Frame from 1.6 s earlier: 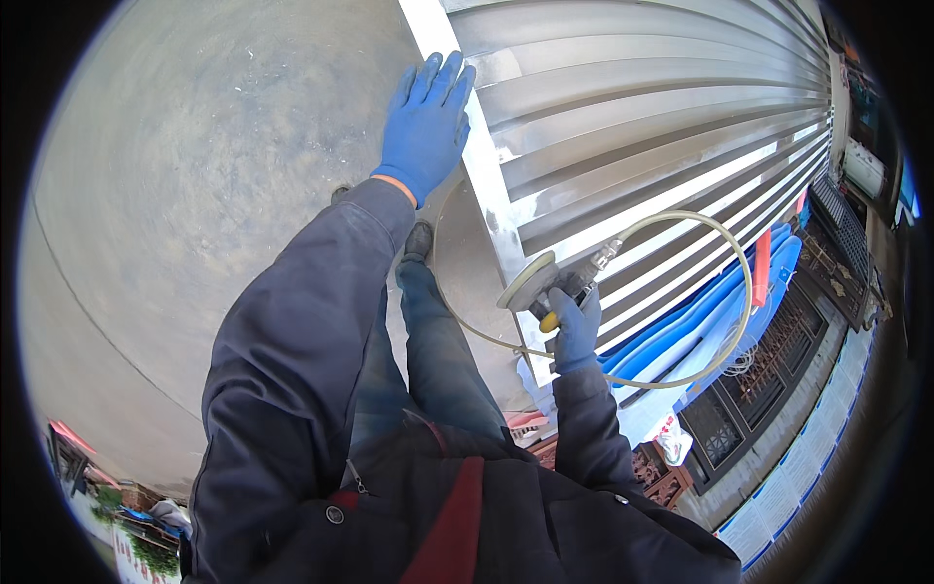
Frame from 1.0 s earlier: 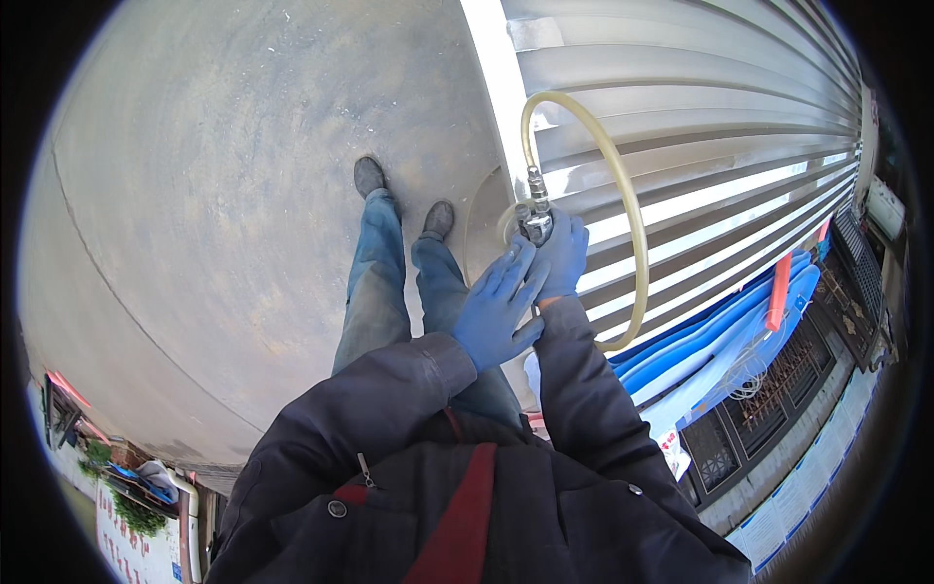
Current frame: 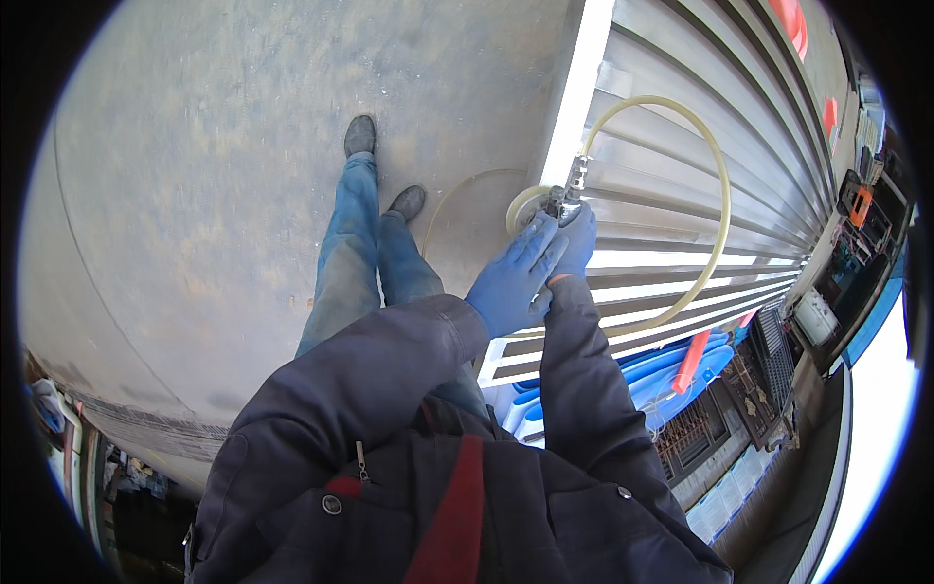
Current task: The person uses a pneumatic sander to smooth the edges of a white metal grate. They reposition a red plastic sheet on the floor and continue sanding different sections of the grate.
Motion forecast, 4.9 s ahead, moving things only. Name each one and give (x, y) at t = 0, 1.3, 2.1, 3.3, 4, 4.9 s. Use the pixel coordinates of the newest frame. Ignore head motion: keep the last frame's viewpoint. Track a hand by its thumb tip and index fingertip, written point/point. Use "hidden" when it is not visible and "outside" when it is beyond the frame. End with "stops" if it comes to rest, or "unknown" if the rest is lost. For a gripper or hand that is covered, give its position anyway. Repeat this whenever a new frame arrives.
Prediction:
pneumatic orbital sander: (546, 209) (539, 265) (550, 249) (618, 85) (605, 80) (608, 49)
yellowish air hose: (708, 134) (685, 214) (679, 219) (783, 61) (758, 40) (753, 15)
left hand: (547, 297)/(560, 241) (531, 330)/(553, 289) (536, 317)/(559, 275) (610, 161)/(631, 99) (611, 169)/(628, 105) (622, 145)/(631, 73)
right hand: (537, 219)/(563, 213) (528, 264)/(555, 257) (533, 252)/(557, 249) (613, 86)/(628, 99) (593, 82)/(612, 93) (594, 59)/(617, 68)

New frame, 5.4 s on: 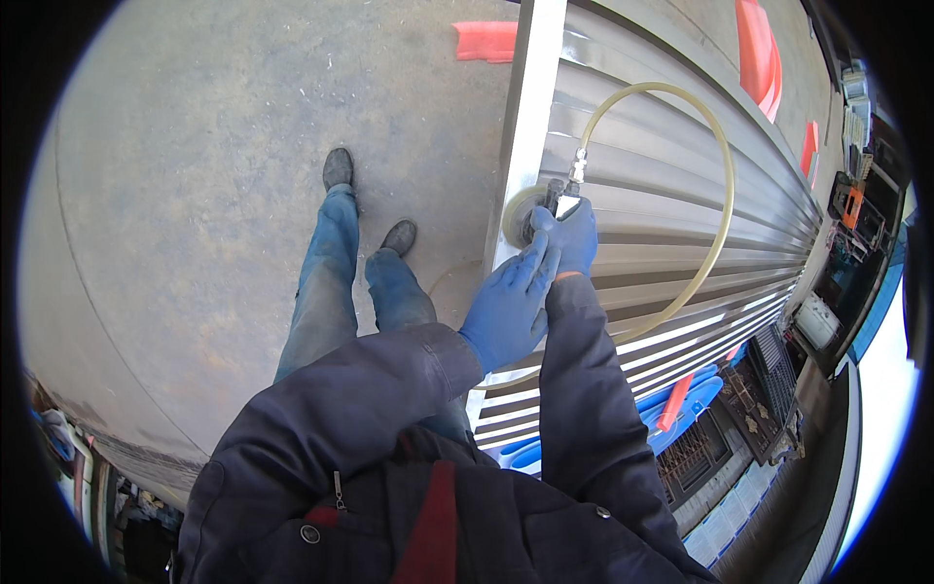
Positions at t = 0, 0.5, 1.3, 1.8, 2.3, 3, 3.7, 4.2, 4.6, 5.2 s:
pneumatic orbital sander: (543, 209) (539, 209) (549, 104) (475, 249) (590, 410) (578, 495) (443, 537) hidden hidden hidden
yellowish air hose: (717, 126) (708, 136) (710, 52) (663, 300) (597, 481) (397, 572) outside (238, 482) (86, 234) (82, 185)
left hand: (540, 308)/(553, 244) (534, 312)/(551, 245) (533, 209)/(552, 133) (361, 254)/(376, 212) (513, 451)/(521, 416) (562, 503)/(545, 486) (428, 552)/(437, 522) unknown
right hand: (534, 208)/(560, 207) (532, 210)/(556, 211) (534, 110)/(569, 116) (481, 241)/(492, 235) (591, 422)/(589, 399) (522, 541)/(574, 500) outside (367, 502)/(359, 504) (361, 474)/(355, 473) (151, 431)/(147, 431)

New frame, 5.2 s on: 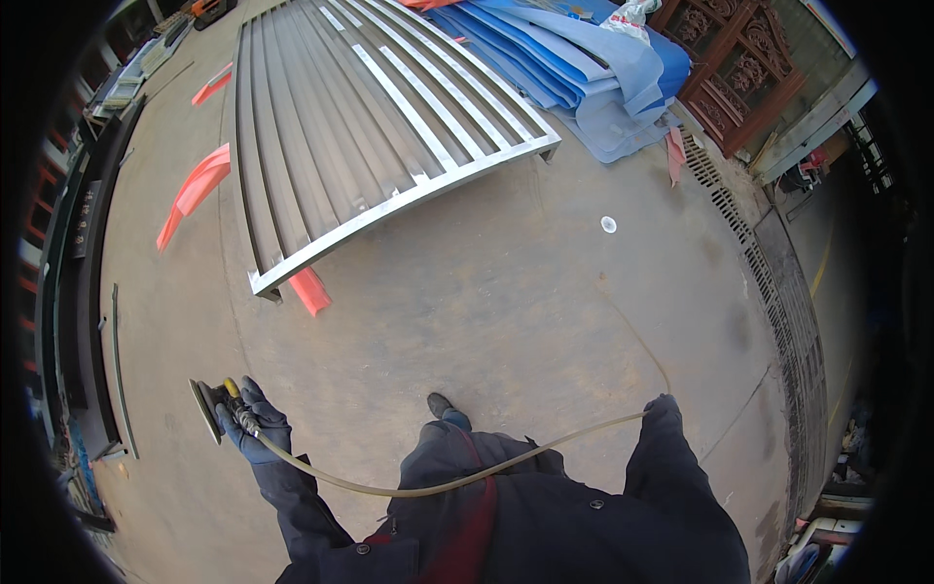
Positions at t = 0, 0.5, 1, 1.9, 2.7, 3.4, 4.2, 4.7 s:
pneumatic orbital sander: (220, 404) (488, 430) (259, 487) (168, 480) (141, 321) (177, 230) (185, 208) (181, 209)
yellowish air hose: (430, 489) (493, 517) (443, 534) (309, 494) (220, 393) (161, 270) (160, 235) (161, 228)
left hand: (221, 407)/(228, 381) (490, 435)/(513, 434) (262, 493)/(285, 497) (171, 481)/(171, 472) (145, 326)/(149, 328) (174, 237)/(179, 241) (180, 215)/(184, 219) (177, 213)/(180, 217)
right hand: (645, 410)/(647, 414) outside (593, 562)/(596, 561) (412, 416)/(417, 407) (255, 327)/(269, 327) (244, 286)/(260, 274) (232, 225)/(245, 217) (228, 200)/(241, 186)

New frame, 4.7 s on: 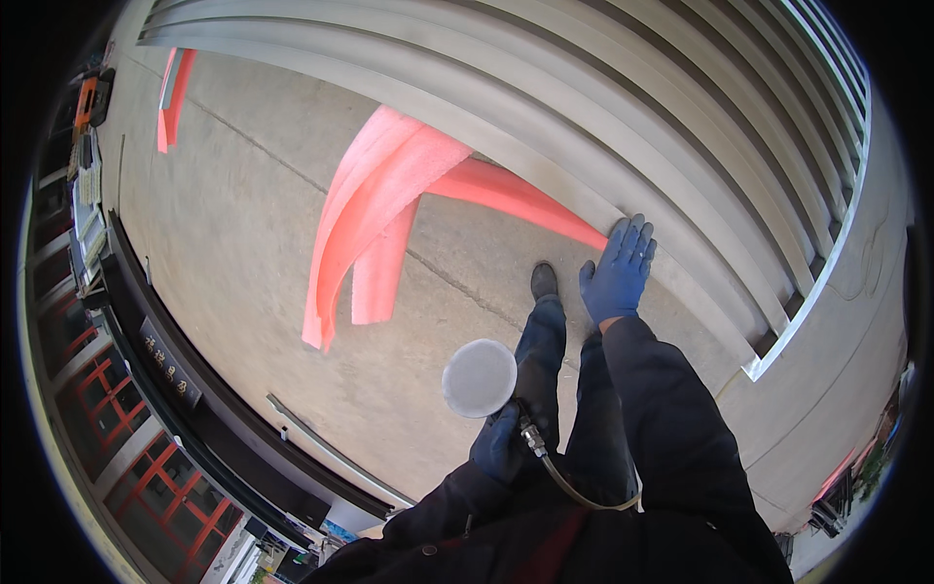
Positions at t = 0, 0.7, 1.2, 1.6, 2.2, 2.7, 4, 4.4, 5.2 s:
pneumatic orbital sander: (486, 384) (505, 371) (489, 368) (450, 395) (343, 397) (301, 353) (236, 324) (204, 332) (172, 222)
yellowish air hose: (584, 501) (588, 486) (583, 483) (573, 482) (415, 462) (353, 412) (259, 382) (219, 376) (167, 255)
left hand: (507, 409)/(525, 405) (523, 393)/(541, 396) (512, 395)/(527, 393) (478, 416)/(489, 407) (361, 411)/(373, 406) (310, 366)/(324, 363) (243, 339)/(250, 338) (208, 342)/(215, 339) (170, 229)/(181, 226)
right hand: (592, 263)/(625, 219) (609, 257)/(598, 211) (641, 299)/(651, 248) (636, 295)/(652, 244) (476, 165)/(492, 112) (354, 123)/(371, 75) (295, 101)/(286, 53) (290, 98)/(292, 51) (252, 79)/(255, 44)

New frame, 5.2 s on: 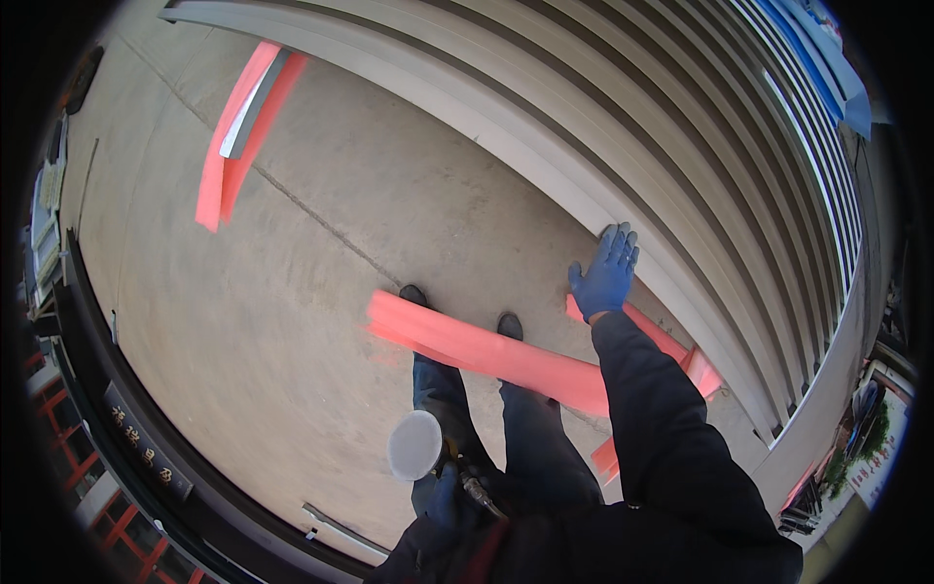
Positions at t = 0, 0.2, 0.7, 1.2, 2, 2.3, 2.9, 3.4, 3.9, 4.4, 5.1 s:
pneumatic orbital sander: (423, 450) (391, 408) (303, 339) (293, 332) (282, 306) (283, 319) (290, 306) (367, 399) (521, 466) (536, 570) outside
yellowish air hose: (499, 514) (467, 490) (359, 448) (344, 425) (327, 384) (334, 400) (350, 434) (472, 521) (533, 565) (541, 566) outside
left hand: (452, 471)/(454, 457) (414, 431)/(426, 423) (318, 364)/(333, 367) (312, 357)/(325, 355) (308, 347)/(304, 325) (314, 360)/(303, 334) (302, 325)/(310, 334) (378, 403)/(396, 405) (524, 470)/(527, 481) (541, 565)/(543, 570) outside
right hand: (577, 263)/(613, 226) (558, 245)/(598, 209) (453, 177)/(493, 136) (356, 106)/(379, 62) (353, 101)/(346, 61) (320, 79)/(319, 39) (560, 367)/(580, 369) (591, 463)/(602, 449) (566, 558)/(568, 552) (568, 576)/(579, 560) outside

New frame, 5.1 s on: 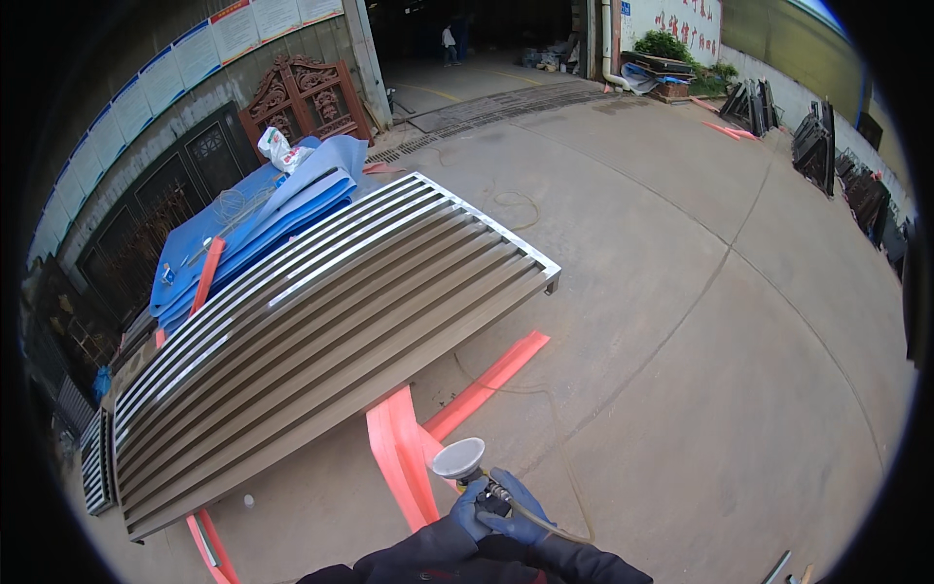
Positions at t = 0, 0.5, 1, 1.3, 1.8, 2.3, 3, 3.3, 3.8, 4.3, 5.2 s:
pneumatic orbital sander: (466, 467) (593, 340) (638, 258) (634, 253) (585, 243) (564, 262) (560, 261) (552, 264) (545, 270) (527, 273) (533, 272)
yellowish air hose: (552, 529) (661, 405) (700, 261) (680, 228) (595, 186) (556, 211) (509, 240) (495, 246) (488, 262) (472, 261) (484, 266)
left hand: (482, 480)/(494, 482) (605, 358)/(611, 359) (645, 285)/(642, 284) (605, 252)/(595, 253) (568, 247)/(579, 247) (554, 275)/(547, 279) (562, 284)/(556, 291) (563, 308)/(557, 314) (562, 288)/(555, 292) (547, 264)/(531, 265) (555, 260)/(536, 261)
right hand: (482, 517)/(499, 474) (610, 360)/(612, 350) (663, 257)/(654, 255) (654, 238)/(649, 242) (590, 233)/(584, 227) (567, 250)/(560, 254) (565, 265)/(560, 255) (555, 268)/(551, 258) (548, 273)/(541, 264) (535, 277)/(528, 272) (541, 276)/(535, 271)

